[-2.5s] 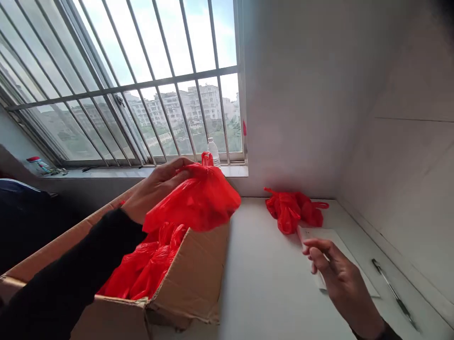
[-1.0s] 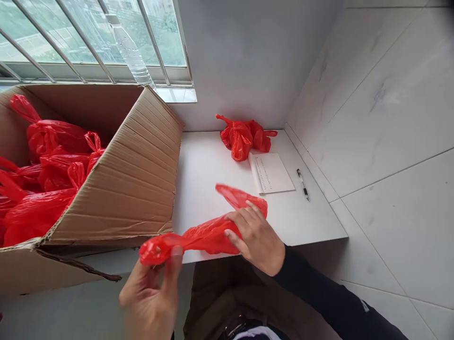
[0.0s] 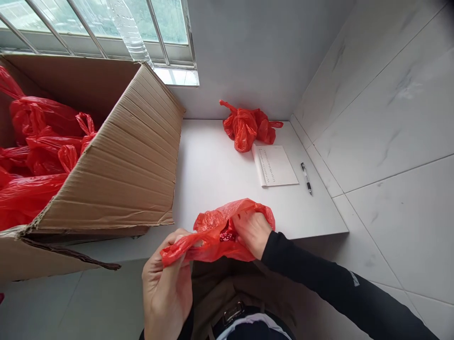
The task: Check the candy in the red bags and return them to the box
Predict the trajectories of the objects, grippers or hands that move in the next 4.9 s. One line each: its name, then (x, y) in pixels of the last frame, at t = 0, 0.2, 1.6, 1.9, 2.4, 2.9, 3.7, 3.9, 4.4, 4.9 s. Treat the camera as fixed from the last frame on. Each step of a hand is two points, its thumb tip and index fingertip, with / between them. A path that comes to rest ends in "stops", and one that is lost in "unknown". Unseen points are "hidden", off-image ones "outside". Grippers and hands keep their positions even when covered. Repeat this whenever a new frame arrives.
red plastic candy bag: (223, 233) (226, 237) (237, 233) (250, 239) (243, 238) (243, 238) (243, 243) (243, 243) (244, 230) (236, 231)
red and gold snack packet: hidden hidden hidden (240, 228) (232, 216) (235, 217) (238, 219) (239, 219) (255, 208) (237, 217)
left hand: (185, 243)/(193, 249) (189, 245)/(193, 253) (219, 238)/(213, 216) (236, 221)/(234, 213) (222, 216)/(219, 207) (221, 218)/(219, 206) (224, 231)/(223, 220) (223, 229)/(213, 208) (236, 237)/(201, 200) (229, 252)/(210, 211)
right hand: (244, 230)/(238, 224) (250, 217)/(251, 225) unknown

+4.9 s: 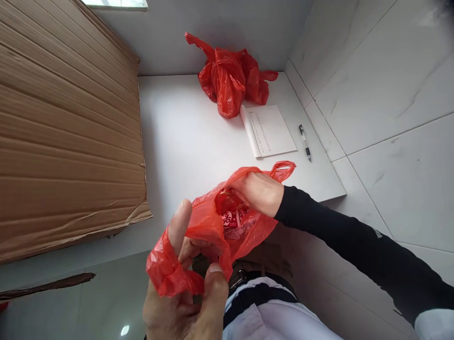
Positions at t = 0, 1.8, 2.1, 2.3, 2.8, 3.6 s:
red plastic candy bag: (228, 219) hidden (225, 194) stops
red plastic candy bag: (224, 82) (224, 82) (213, 87) (205, 108) (203, 148) (204, 142)
right hand: (238, 191)/(233, 196) (233, 80)/(233, 81) (216, 83)/(220, 69) (203, 105)/(204, 101) (218, 122)/(217, 126) (227, 113)/(233, 118)

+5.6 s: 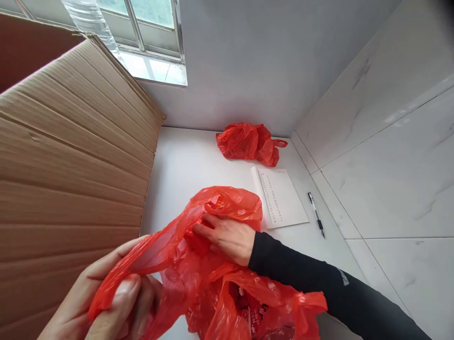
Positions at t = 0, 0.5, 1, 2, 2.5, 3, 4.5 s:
red plastic candy bag: (209, 236) (211, 241) (209, 237) (244, 256) (243, 238) (254, 252) (231, 224)
right hand: (214, 242)/(198, 231) (227, 219)/(219, 219) (242, 217)/(232, 196) (251, 270)/(245, 232) (250, 216)/(245, 207) (253, 233)/(231, 195) (253, 174)/(254, 175)

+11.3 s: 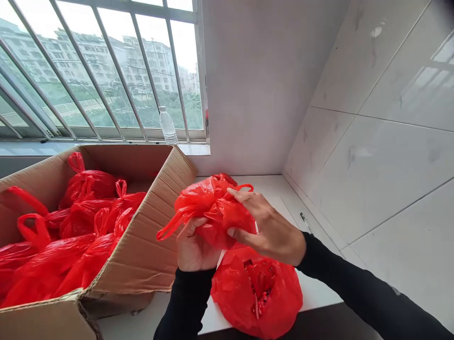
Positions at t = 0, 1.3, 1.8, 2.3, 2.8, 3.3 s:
red plastic candy bag: (214, 211) (205, 222) (199, 238) (203, 233) (214, 235) (216, 232)
left hand: (208, 215)/(206, 196) (171, 209)/(188, 199) unknown
right hand: (230, 233)/(227, 190) (242, 241)/(226, 222) (219, 260)/(219, 226) (245, 229)/(241, 227) (254, 202)/(252, 205) (255, 196)/(253, 198)

